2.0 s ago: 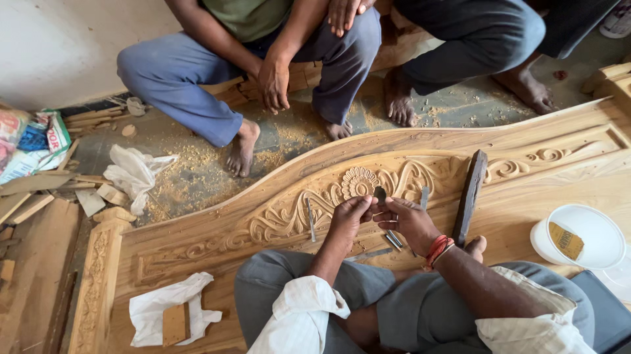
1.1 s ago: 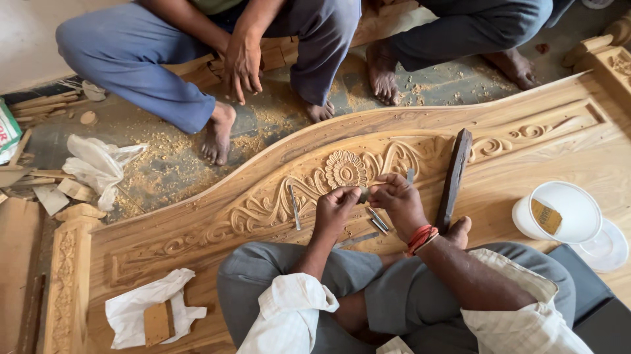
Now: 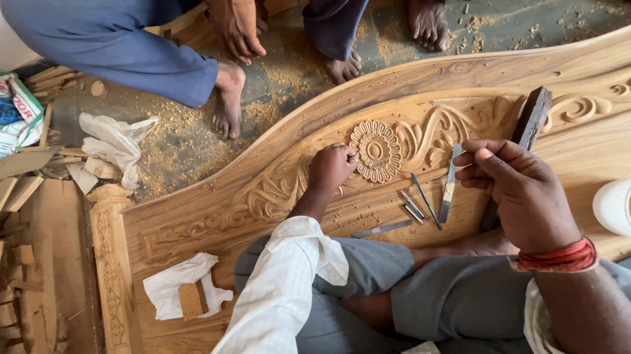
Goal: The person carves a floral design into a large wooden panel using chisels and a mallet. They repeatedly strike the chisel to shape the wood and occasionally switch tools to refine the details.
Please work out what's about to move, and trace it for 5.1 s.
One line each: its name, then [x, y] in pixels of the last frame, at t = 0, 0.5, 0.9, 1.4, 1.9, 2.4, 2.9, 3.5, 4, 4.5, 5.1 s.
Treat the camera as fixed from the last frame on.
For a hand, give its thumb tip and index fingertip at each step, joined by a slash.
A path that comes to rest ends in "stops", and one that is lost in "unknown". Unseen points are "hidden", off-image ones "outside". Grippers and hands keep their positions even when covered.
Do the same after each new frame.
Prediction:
small folded sandpaper piece: [353, 157] [359, 158] [355, 155] [357, 162] [356, 162] [355, 163] [363, 167] [362, 161] [360, 169] [364, 160] [369, 166]
left hand: [353, 158]/[353, 156] [356, 160]/[355, 158] [356, 162]/[353, 159] [357, 164]/[358, 160] [355, 165]/[353, 163] [361, 168]/[358, 163] [362, 169]/[358, 165] [364, 166]/[363, 165] [364, 167]/[364, 164] [368, 170]/[365, 168] [368, 167]/[364, 170]
right hand: [487, 153]/[467, 150] [484, 159]/[468, 155] [484, 160]/[468, 153] [471, 172]/[456, 166] [464, 177]/[449, 169] [473, 176]/[459, 169] [468, 174]/[455, 169] [469, 170]/[459, 164] [465, 173]/[453, 165] [469, 170]/[460, 165] [464, 173]/[455, 167]

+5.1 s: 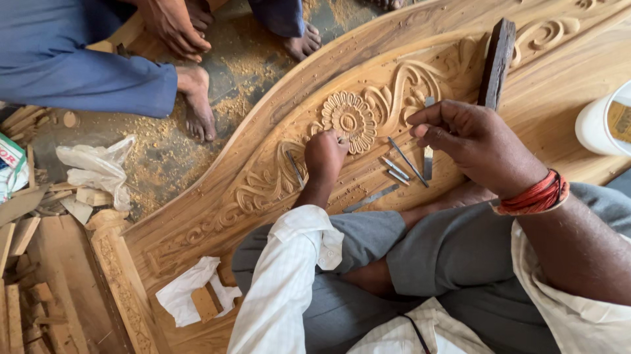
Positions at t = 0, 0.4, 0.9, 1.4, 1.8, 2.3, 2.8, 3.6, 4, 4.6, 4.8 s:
small folded sandpaper piece: [342, 141] [341, 139] [340, 136] [362, 155] [366, 160] [362, 143] [372, 133] [364, 140] [375, 136] [382, 133] [383, 136]
left hand: [341, 142]/[338, 145] [342, 144]/[341, 141] [347, 144]/[341, 145] [358, 154]/[362, 150] [307, 164]/[288, 151] [277, 146]/[269, 132] [261, 152]/[253, 140] [279, 157]/[267, 138] [282, 154]/[275, 137] [293, 152]/[286, 132] [295, 154]/[286, 132]
right hand: [421, 135]/[413, 129] [423, 135]/[415, 126] [421, 133]/[413, 124] [375, 160]/[375, 160] [363, 161]/[368, 163] [358, 145]/[366, 144] [364, 142]/[374, 139] [361, 145]/[367, 144] [375, 137]/[382, 140] [380, 137]/[385, 139] [380, 140]/[384, 142]

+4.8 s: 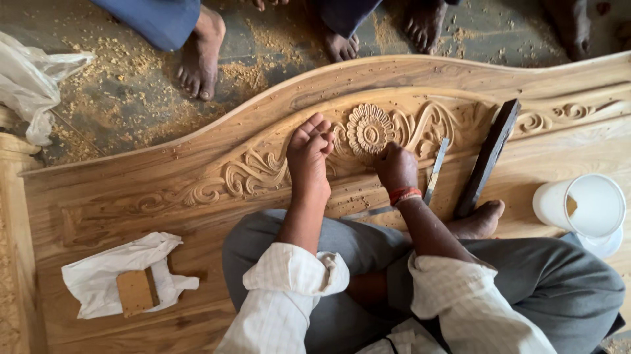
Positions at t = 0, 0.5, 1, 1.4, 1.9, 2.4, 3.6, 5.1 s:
small folded sandpaper piece: [383, 151] [374, 139] [367, 147] [365, 143] [361, 141] [367, 143] [385, 145] [374, 142]
left hand: [325, 136]/[321, 112] [361, 143]/[359, 123] [363, 141]/[366, 134] [359, 137]/[355, 141] [361, 143]/[360, 121] [369, 136]/[362, 134] [362, 111]/[341, 101] [336, 111]/[331, 94]
right hand: [379, 154]/[382, 157] [383, 141]/[376, 142] [375, 148]/[365, 150] [381, 140]/[371, 143] [366, 150]/[365, 137] [379, 140]/[377, 135] [384, 146]/[384, 148] [373, 142]/[379, 145]

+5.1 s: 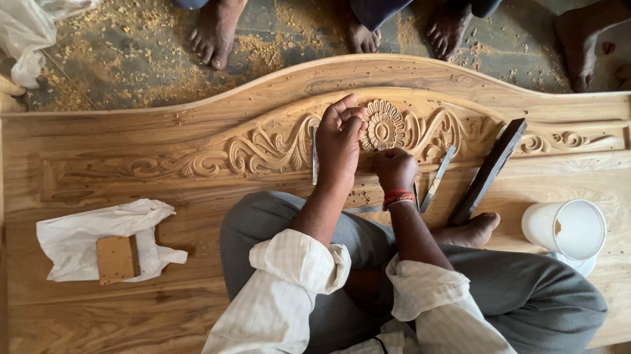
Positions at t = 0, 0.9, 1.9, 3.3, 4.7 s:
small folded sandpaper piece: [380, 152] [386, 156] [399, 156] [396, 183] [378, 175]
left hand: [361, 115]/[358, 96] [363, 115]/[361, 99] [358, 118]/[356, 100] [387, 169]/[378, 166] [316, 121]/[311, 122]
right hand: [380, 153]/[384, 156] [384, 155]/[386, 158] [396, 157]/[395, 159] [387, 180]/[386, 185] [378, 176]/[380, 180]

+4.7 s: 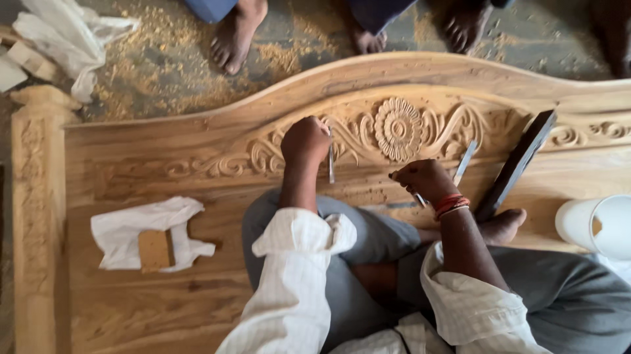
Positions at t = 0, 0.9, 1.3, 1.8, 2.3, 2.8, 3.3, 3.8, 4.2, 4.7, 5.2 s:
dark wooden mallet bar: [516, 164] [516, 164] [516, 164] [516, 164] [516, 164] [516, 164] [516, 164] [497, 156] [492, 152] [502, 147] [473, 172]
thin dark steel chisel: [416, 182] [416, 182] [416, 182] [421, 159] [387, 163] [394, 191] [345, 154] [352, 119] [361, 111] [371, 114] [404, 171]
small folded sandpaper piece: [394, 176] [398, 210] [384, 204] stops
left hand: [327, 127]/[323, 129] [339, 160]/[337, 160] [342, 158]/[335, 158] [343, 154]/[335, 153] [360, 160]/[360, 157] [398, 212]/[392, 204] [358, 170]/[352, 169] [365, 125]/[360, 118] [373, 113]/[367, 108] [380, 110]/[380, 114] [410, 176]/[411, 173]
right hand: [397, 177]/[400, 181] [403, 207]/[402, 204] [425, 182]/[433, 184] [424, 167]/[419, 167] [413, 171]/[409, 169] [408, 199]/[407, 192] [487, 207]/[488, 186] [484, 162]/[492, 157] [472, 159]/[511, 148] [485, 148]/[486, 156] [449, 184]/[449, 188]

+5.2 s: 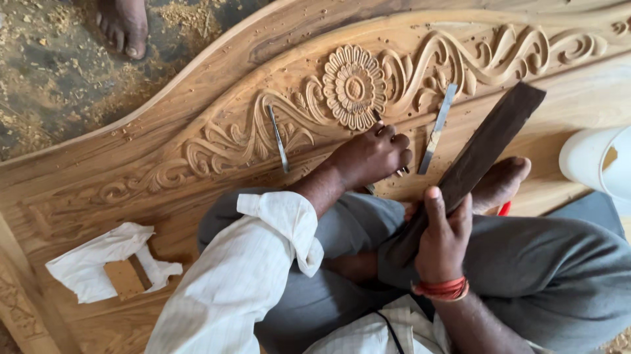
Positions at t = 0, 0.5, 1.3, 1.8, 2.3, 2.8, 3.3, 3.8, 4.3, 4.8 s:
dark wooden mallet bar: [468, 169] [459, 166] [462, 169] [462, 167] [433, 163] [447, 161] [436, 163] [435, 160] [453, 161] [444, 155]
thin dark steel chisel: [390, 141] [391, 139] [393, 138] [395, 137] [394, 135] [396, 132] stops
left hand: [394, 155]/[396, 152] [394, 153]/[397, 147] [395, 150]/[397, 144] [397, 150]/[399, 144] [398, 145]/[401, 140] [399, 147]/[402, 141] [399, 144]/[404, 138] [404, 144]/[407, 140] stops
right hand: [435, 188]/[437, 189] [423, 191]/[423, 187] [426, 193]/[426, 190] [425, 192]/[427, 188] [403, 191]/[413, 176] [403, 191]/[422, 171] [405, 190]/[416, 174] [409, 185]/[419, 170] [415, 181]/[423, 169] [415, 178]/[425, 163]

